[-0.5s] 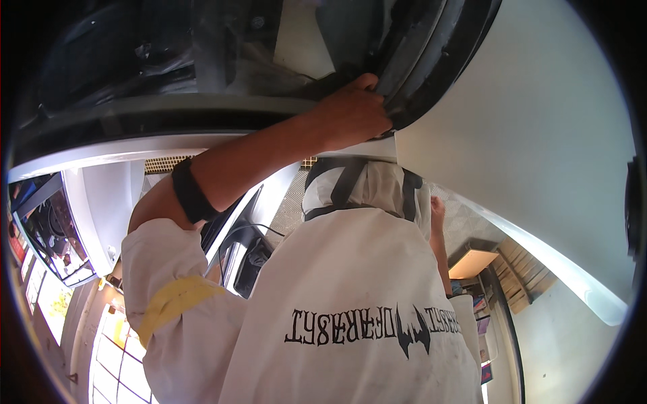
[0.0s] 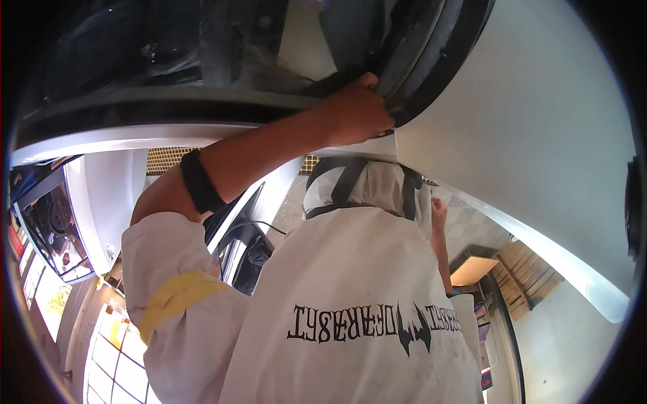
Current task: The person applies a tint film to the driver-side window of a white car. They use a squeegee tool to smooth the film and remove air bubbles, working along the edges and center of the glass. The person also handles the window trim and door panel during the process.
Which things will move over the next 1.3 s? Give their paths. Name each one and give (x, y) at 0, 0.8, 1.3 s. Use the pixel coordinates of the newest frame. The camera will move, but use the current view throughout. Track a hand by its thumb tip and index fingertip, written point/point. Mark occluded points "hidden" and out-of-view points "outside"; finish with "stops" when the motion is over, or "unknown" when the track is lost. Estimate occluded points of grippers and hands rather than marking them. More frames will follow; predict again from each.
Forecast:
black wiping cloth: (349, 80) (337, 85) (339, 78)
left hand: (379, 131)/(372, 131) (352, 126)/(373, 130) (366, 131)/(367, 130)

